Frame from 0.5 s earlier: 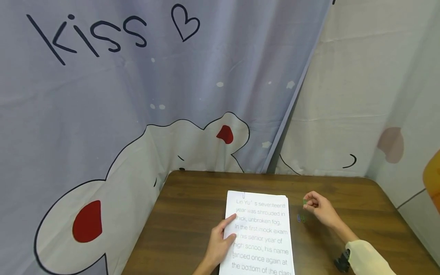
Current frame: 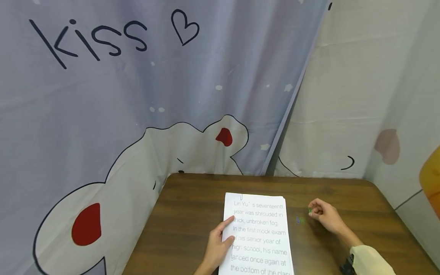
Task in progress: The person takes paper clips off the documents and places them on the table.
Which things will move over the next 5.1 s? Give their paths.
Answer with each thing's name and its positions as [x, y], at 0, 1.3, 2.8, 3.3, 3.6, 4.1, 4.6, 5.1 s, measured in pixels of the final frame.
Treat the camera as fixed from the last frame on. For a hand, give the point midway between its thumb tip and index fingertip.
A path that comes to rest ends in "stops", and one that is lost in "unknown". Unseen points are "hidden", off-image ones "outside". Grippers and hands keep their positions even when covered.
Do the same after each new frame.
green paper clip: [310, 211] [306, 220] hidden hidden hidden hidden hidden hidden
purple paper clip: [241, 198] [242, 198] [250, 202] [254, 204] [255, 204] [256, 202] hidden hidden
printed white paper document: [256, 237] [257, 238] [266, 240] [269, 242] stops
left hand: [231, 225] [233, 226] [240, 231] [241, 231] [243, 231] stops
right hand: [305, 209] [302, 218] [278, 189] [261, 194] [253, 198] stops

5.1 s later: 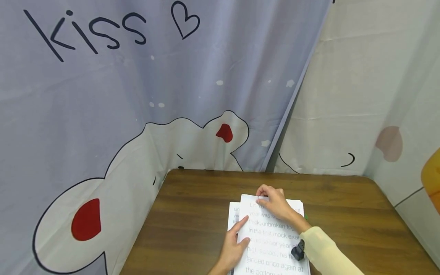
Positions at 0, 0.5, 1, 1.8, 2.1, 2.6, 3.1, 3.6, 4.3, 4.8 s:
purple paper clip: hidden hidden [259, 198] [259, 197] [259, 195] [260, 190] [261, 190] [270, 188] [285, 189] [297, 197]
printed white paper document: [272, 238] [271, 237] [273, 236] [272, 236] [272, 236] [271, 237] [269, 237] [267, 236] [264, 236] [262, 235]
left hand: [245, 226] [245, 226] [246, 224] [246, 224] [245, 224] [245, 225] [244, 227] [242, 225] [238, 224] [236, 224]
right hand: [254, 197] [253, 197] [255, 196] [255, 194] [255, 193] [256, 189] [258, 189] [265, 187] [281, 189] [292, 197]

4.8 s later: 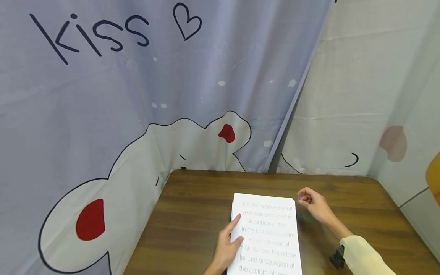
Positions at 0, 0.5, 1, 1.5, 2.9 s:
purple paper clip: [300, 198] [310, 204] [312, 208] [313, 215] [314, 218]
printed white paper document: [265, 236] [265, 237] [263, 236] [260, 235] [197, 233]
left hand: [239, 225] [239, 226] [238, 225] [235, 224] [179, 217]
right hand: [295, 197] [305, 201] [307, 207] [308, 214] [308, 216]

